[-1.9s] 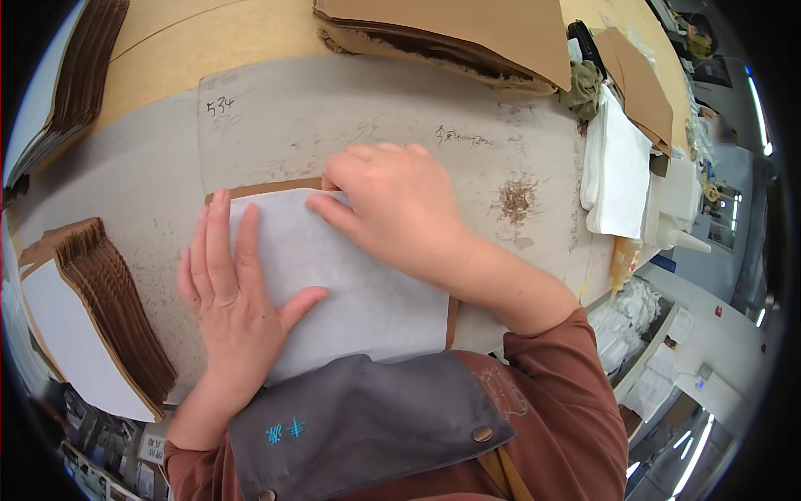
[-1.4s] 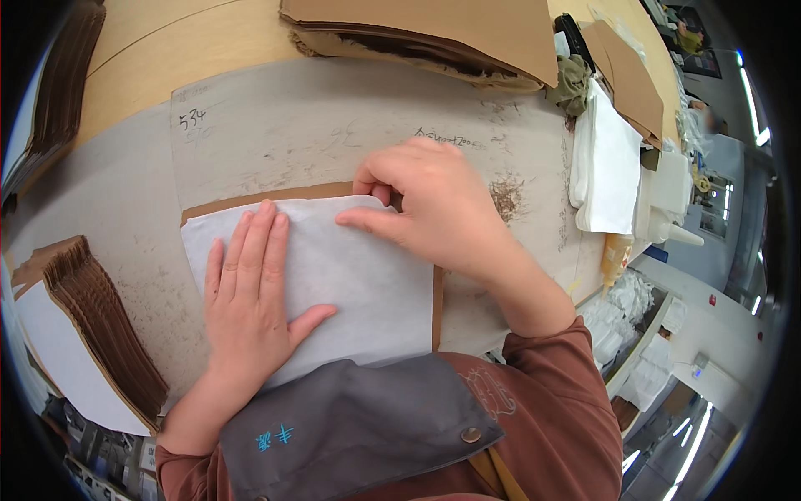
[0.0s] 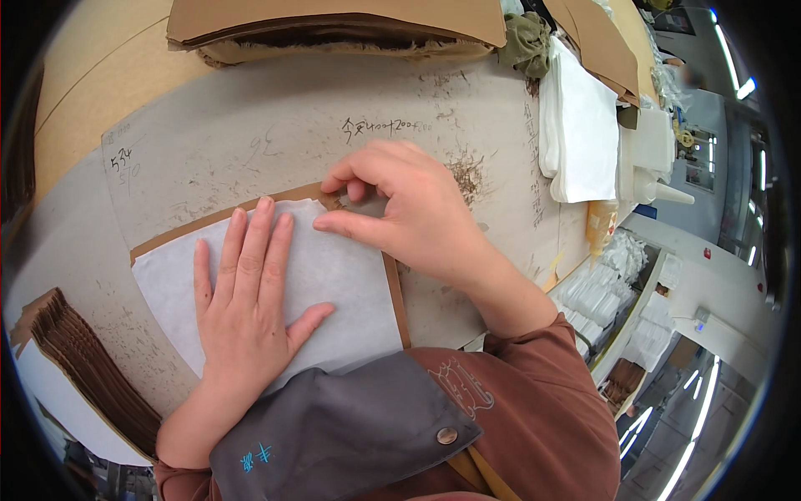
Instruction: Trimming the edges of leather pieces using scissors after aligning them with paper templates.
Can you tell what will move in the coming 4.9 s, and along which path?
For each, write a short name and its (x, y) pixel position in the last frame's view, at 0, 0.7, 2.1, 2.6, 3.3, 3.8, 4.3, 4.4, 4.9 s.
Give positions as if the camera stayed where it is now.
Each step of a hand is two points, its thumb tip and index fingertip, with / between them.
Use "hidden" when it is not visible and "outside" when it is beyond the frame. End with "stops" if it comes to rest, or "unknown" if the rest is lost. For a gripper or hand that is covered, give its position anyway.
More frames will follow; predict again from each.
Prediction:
brown leather piece with white sheet: (300, 291) (306, 286) (319, 279) (339, 311) (310, 307) stops
right hand: (326, 223)/(340, 190) (329, 205)/(340, 198) (359, 216)/(351, 187) (374, 207)/(359, 201) (366, 217)/(357, 214) (363, 218)/(352, 218) (367, 222)/(344, 208) (363, 217)/(338, 204) (364, 216)/(342, 200)

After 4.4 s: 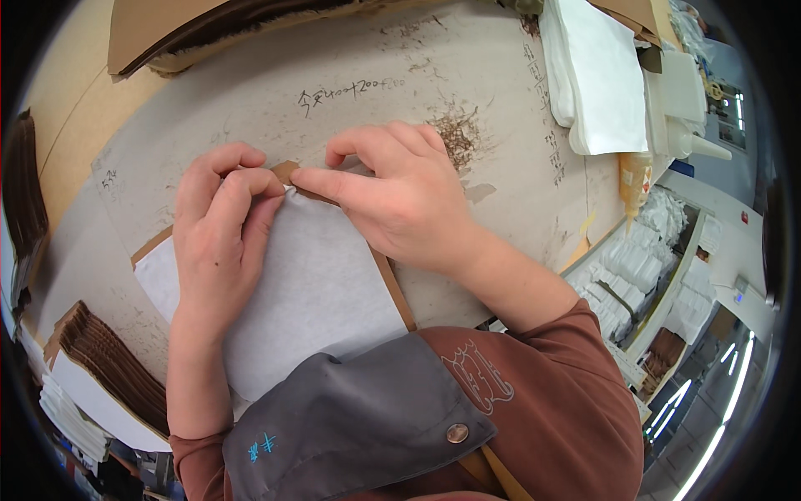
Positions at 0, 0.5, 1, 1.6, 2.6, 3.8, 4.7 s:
brown leather piece with white sheet: (290, 294) (288, 292) (313, 266) (325, 269) (315, 282) (321, 275) (216, 289)
left hand: (267, 200)/(264, 194) (224, 224)/(215, 210) (323, 274)/(290, 200) (366, 276)/(286, 184) (309, 248)/(279, 194) (305, 244)/(286, 178) (348, 269)/(298, 171)
right hand: (345, 192)/(312, 183) (347, 191)/(319, 177) (354, 165)/(337, 137) (349, 170)/(338, 148) (310, 179)/(301, 160) (333, 138)/(331, 105) (327, 144)/(323, 117)

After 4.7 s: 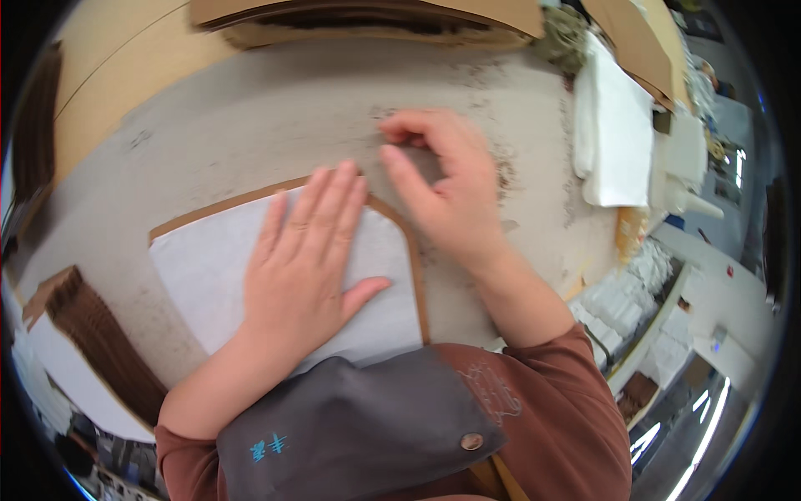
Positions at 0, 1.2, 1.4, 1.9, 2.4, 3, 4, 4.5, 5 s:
brown leather piece with white sheet: (238, 282) (260, 269) (351, 266) (233, 296) (296, 286) (314, 291) (357, 426) (407, 470) (414, 492)
left hand: (373, 280)/(346, 179) (385, 310)/(388, 232) (372, 274)/(331, 181) (364, 271)/(316, 177) (212, 267)/(135, 233) (291, 206)/(286, 163) (305, 388)/(300, 368) (374, 474)/(367, 454) outside
right hand: (384, 160)/(387, 133) (385, 157)/(385, 144) (382, 160)/(381, 144) (398, 153)/(395, 138) (392, 146)/(391, 133) (392, 144)/(387, 128) (373, 383)/(354, 374) (429, 461)/(407, 445) (450, 484)/(445, 461)

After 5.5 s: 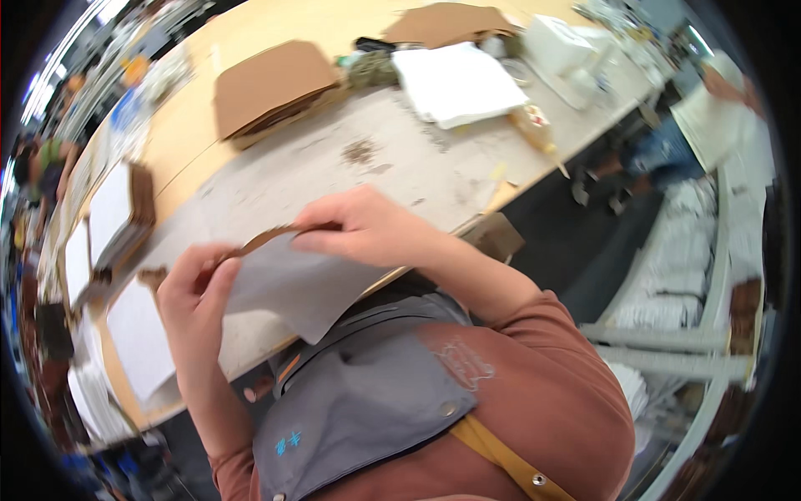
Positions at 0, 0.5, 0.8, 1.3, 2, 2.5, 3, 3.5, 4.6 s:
brown leather piece with white sheet: (295, 283) (298, 275) (298, 283) (290, 284) (259, 279) (274, 262) (277, 257) (301, 264) (313, 261)
left hand: (229, 264)/(229, 253) (231, 258)/(235, 250) (229, 264)/(240, 264) (224, 286)/(223, 275) (160, 272)/(166, 272) (167, 230)/(178, 237) (169, 225)/(180, 225) (205, 245)/(210, 243) (265, 253)/(263, 254)
right hand: (304, 244)/(298, 235) (305, 246)/(301, 237) (307, 254)/(302, 248) (310, 242)/(307, 246) (507, 205)/(504, 201) (499, 178)/(497, 168) (491, 193)/(489, 182) (457, 221)/(454, 204) (472, 228)/(467, 215)

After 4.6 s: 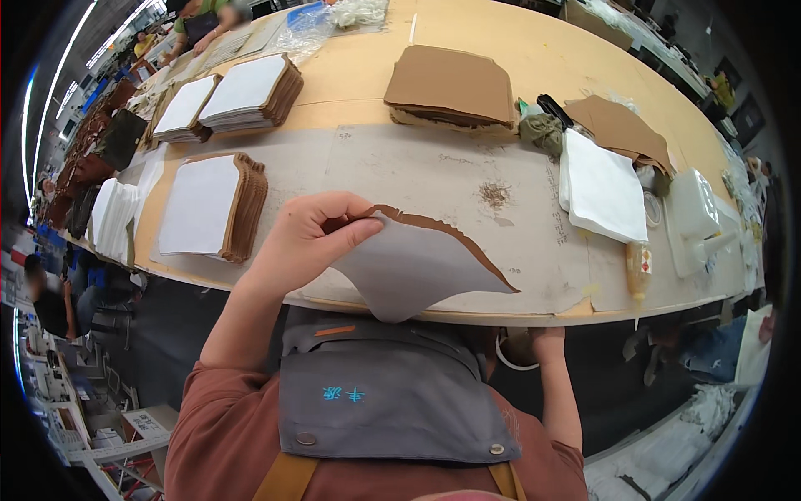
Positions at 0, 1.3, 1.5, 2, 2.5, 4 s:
brown leather piece with white sheet: (411, 264) (425, 326) (432, 320) (435, 321) stops
black-handled thread snips: hidden (460, 347) (463, 345) (463, 350) (463, 351) (493, 330)
left hand: (375, 229)/(372, 228) (419, 349)/(422, 339) (420, 348)/(427, 340) (418, 349)/(426, 339) (422, 348)/(430, 340) (423, 338)/(429, 336)
right hand: (534, 317)/(537, 304) (447, 353)/(460, 334) (448, 352)/(462, 334) (450, 357)/(463, 334) (451, 357)/(463, 334) (475, 340)/(490, 314)

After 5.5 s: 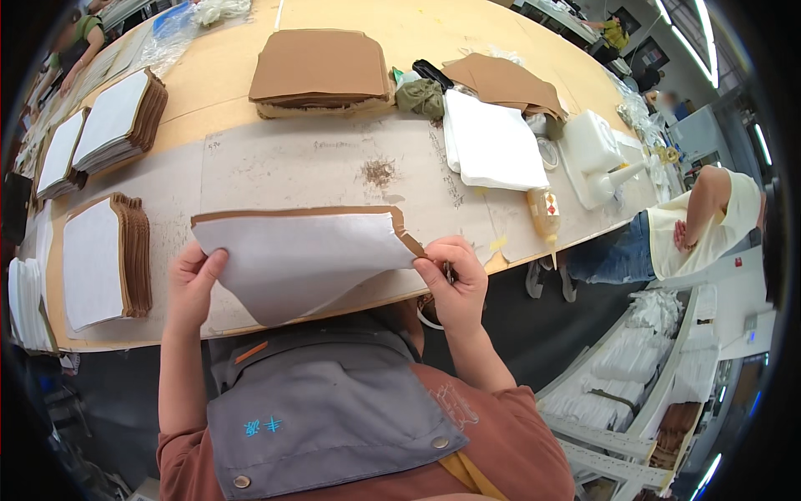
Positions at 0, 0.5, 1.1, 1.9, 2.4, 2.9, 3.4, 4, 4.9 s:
brown leather piece with white sheet: (304, 259) (297, 251) (266, 223) (316, 238) (314, 237) (314, 237) (311, 228) (296, 226) (295, 221)
black-handled thread snips: (447, 269) (407, 248) (369, 242) (376, 245) (370, 245) (371, 246) (392, 218) (377, 212) (374, 218)
left hand: (221, 251)/(229, 242) (290, 203)/(302, 176) (328, 236)/(342, 207) (333, 211)/(336, 201) (331, 214)/(336, 204) (328, 216)/(337, 205) (325, 216)/(328, 187) (326, 214)/(332, 190) (330, 209)/(359, 184)
right hand: (414, 263)/(423, 256) (392, 245)/(391, 234) (376, 233)/(354, 207) (375, 236)/(358, 212) (373, 238)/(356, 216) (376, 238)/(357, 217) (379, 221)/(385, 202) (368, 223)/(375, 198) (366, 227)/(380, 213)

